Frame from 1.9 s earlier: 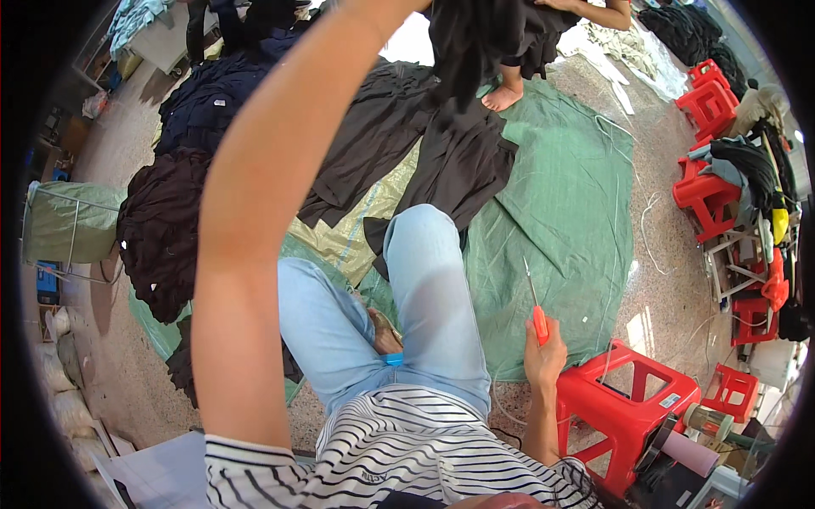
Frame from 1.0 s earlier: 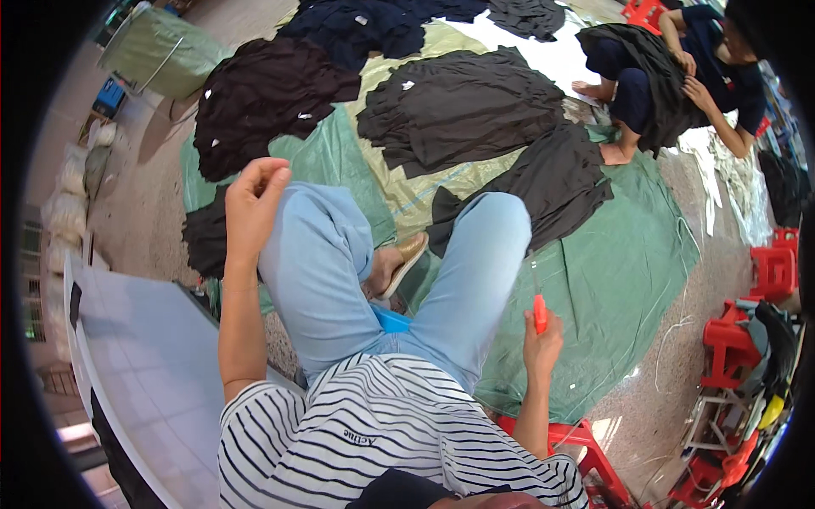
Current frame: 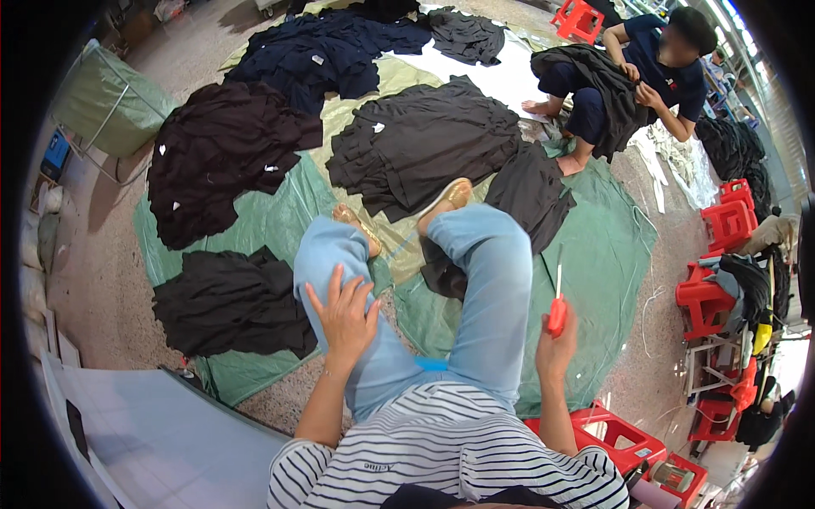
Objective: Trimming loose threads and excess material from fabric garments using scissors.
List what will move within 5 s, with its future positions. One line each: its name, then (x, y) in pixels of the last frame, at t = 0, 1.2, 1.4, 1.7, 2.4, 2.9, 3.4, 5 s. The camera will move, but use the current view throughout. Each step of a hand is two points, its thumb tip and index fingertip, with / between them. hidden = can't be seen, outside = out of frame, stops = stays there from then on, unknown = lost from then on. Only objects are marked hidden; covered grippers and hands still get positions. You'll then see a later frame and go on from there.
orange-handled thread trimming tool: (558, 312) hidden hidden hidden hidden hidden (542, 321) (560, 320)
bundle of dark gray shirts: (424, 143) (427, 144) (428, 150) (406, 172) (414, 176) (422, 171) (361, 118) (442, 311)
left hand: (374, 304)/(367, 289) (401, 166)/(411, 147) (386, 174)/(398, 154) (355, 200)/(365, 176) (460, 210)/(476, 188) (462, 179)/(465, 161) (321, 90)/(333, 81) (418, 355)/(404, 335)
right hand: (545, 316)/(564, 300) (510, 327)/(521, 326) (503, 308)/(513, 306) (481, 275)/(487, 273) (492, 271)/(498, 269) (531, 312)/(538, 311) (531, 320)/(544, 312) (547, 322)/(559, 317)

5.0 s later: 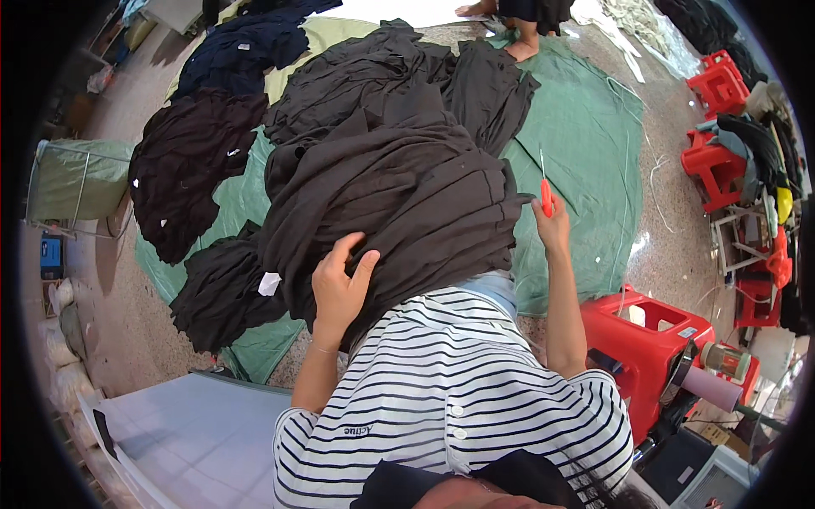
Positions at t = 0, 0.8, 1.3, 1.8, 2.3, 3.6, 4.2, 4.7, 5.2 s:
orange-handled thread trimming tool: (546, 195) (519, 135) (750, 211) (671, 11) (533, 203) (495, 224) (487, 217) (528, 233) (528, 255)
bundle of dark gray shirts: (392, 204) (376, 195) (414, 268) stops
dark gray shirt: hidden (446, 235) (497, 235) (297, 86) (371, 180) (360, 182) (356, 183) (358, 176) (371, 167)
left hand: (377, 254)/(360, 239) (416, 265)/(399, 234) (365, 261)/(364, 236) unknown
right hand: (532, 199)/(546, 193) (508, 155)/(516, 123) (711, 181)/(745, 164) (618, 1)/outside (522, 215)/(533, 186) (489, 238)/(504, 223) (479, 230)/(497, 223) (514, 242)/(528, 229) (520, 270)/(535, 257)

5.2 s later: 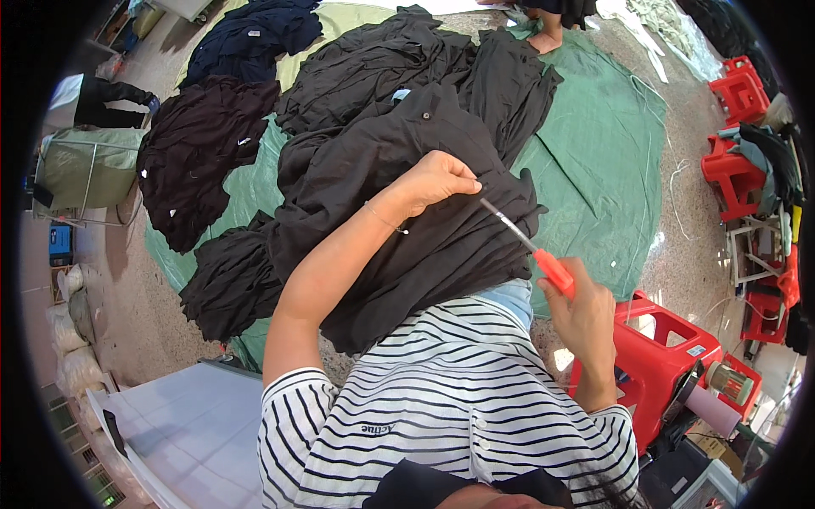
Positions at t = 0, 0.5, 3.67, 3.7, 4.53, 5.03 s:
orange-handled thread trimming tool: (550, 267) (559, 261) (552, 190) (549, 186) (562, 200) (761, 275)
dark gray shirt: (388, 159) (392, 155) (483, 59) stops
dark gray shirt: hidden hidden (458, 266) (457, 263) (439, 268) (503, 283)
left hand: (478, 190)/(475, 192) (475, 185)/(478, 184) (435, 298)/(427, 272) (426, 293)/(419, 270) (385, 307)/(359, 286) (366, 322)/(366, 300)
right hand: (541, 283)/(558, 270) (548, 273)/(564, 265) (540, 189)/(547, 189) (538, 188)/(545, 188) (547, 213)/(559, 190) (735, 252)/(768, 241)

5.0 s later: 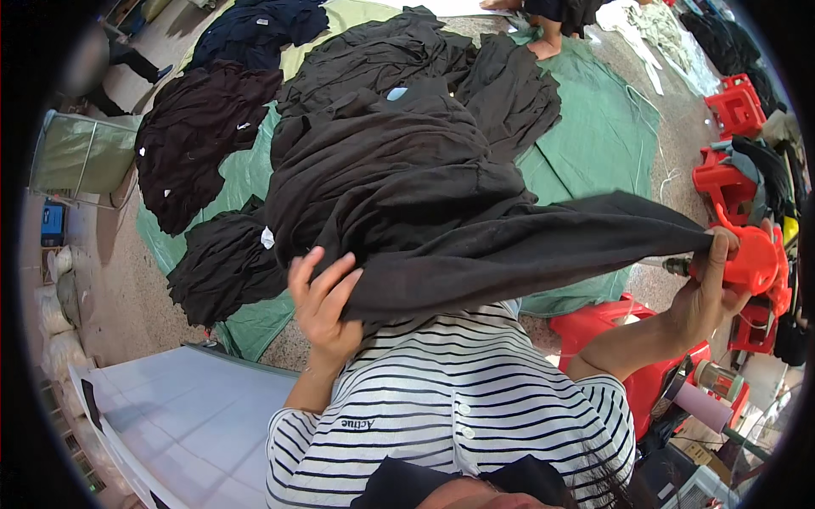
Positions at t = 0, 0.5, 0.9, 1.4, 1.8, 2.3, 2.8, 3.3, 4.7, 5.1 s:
orange-handled thread trimming tool: (749, 260) (631, 23) (563, 31) (496, 92) (540, 206) (472, 231) (509, 222) (505, 219) (529, 249) (544, 262)
dark gray shirt: (497, 255) (358, 217) (353, 211) (392, 215) (392, 218) (390, 221) (389, 214) (394, 214) (386, 222) (393, 218)
left hand: (356, 297)/(358, 273) (159, 412)/(145, 411) (218, 205)/(230, 197) (398, 176)/(404, 167) (391, 169)/(390, 164) (390, 172)/(388, 161) (425, 148)/(428, 137) (425, 145)/(426, 136) (422, 177)/(440, 158) (456, 149)/(437, 160)
right hand: (722, 236)/(755, 229) (593, 24)/(615, 0) (535, 47)/(546, 9) (493, 106)/(501, 66) (531, 225)/(536, 178) (465, 242)/(482, 232) (498, 233)/(515, 218) (494, 229)/(513, 223) (515, 259)/(532, 248) (526, 269)/(544, 257)

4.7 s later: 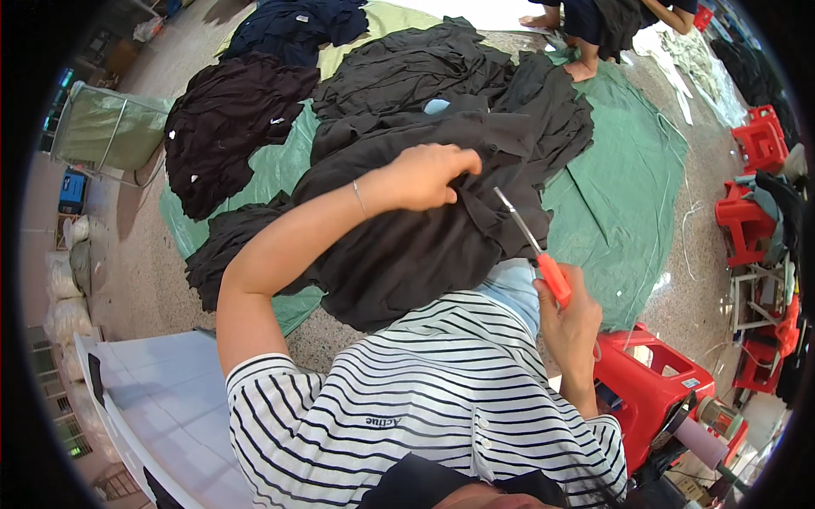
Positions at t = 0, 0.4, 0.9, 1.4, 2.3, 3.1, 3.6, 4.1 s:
orange-handled thread trimming tool: (551, 275) (564, 289) (550, 286) (547, 280) (604, 250) (496, 212) (588, 222) (600, 220)
dark gray shirt: (414, 235) (420, 233) (416, 229) (418, 230) (362, 166) hidden hidden outside
left hand: (453, 194)/(472, 177) (489, 170)/(469, 180) (475, 159)/(457, 171) (468, 156)/(447, 169) (347, 10)/(355, 6) unknown
right hand: (537, 284)/(554, 274) (547, 294)/(564, 284) (535, 293)/(554, 285) (534, 288)/(552, 278) (592, 249)/(603, 246) (496, 230)/(504, 190) (572, 227)/(589, 207) (590, 216)/(600, 208)

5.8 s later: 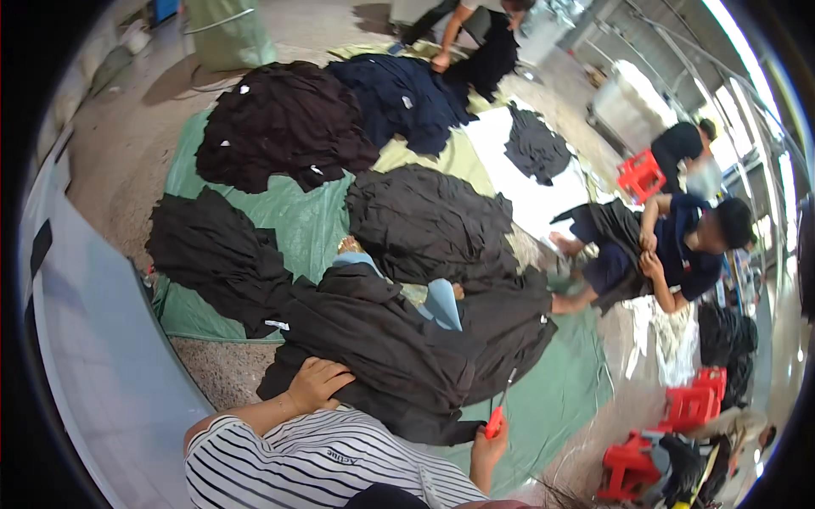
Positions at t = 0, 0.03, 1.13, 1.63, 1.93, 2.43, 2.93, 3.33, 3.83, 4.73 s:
orange-handled thread trimming tool: (494, 421) (498, 418) (508, 426) (591, 491) (534, 362) (457, 447) (438, 461) (437, 458) (455, 452) (443, 439)
dark gray shirt: (388, 401) (388, 402) (380, 394) (382, 450) (371, 363) (373, 343) (369, 341) (370, 340) (368, 332) (384, 353)
left hand: (337, 398)/(351, 377) (336, 398)/(349, 377) (316, 383)/(327, 375) (288, 385)/(284, 370) (346, 273)/(353, 259) (421, 399)/(427, 395) (408, 393)/(413, 388) (406, 395)/(411, 387) (430, 371)/(435, 370) (366, 412)/(377, 397)
right hand: (478, 429)/(497, 416) (484, 425)/(501, 410) (482, 428)/(503, 408) (567, 481)/(608, 472) (516, 360)/(545, 348) (447, 447)/(458, 444) (427, 459)/(439, 472) (427, 456)/(437, 466) (446, 449)/(455, 456) (430, 436)/(452, 431)

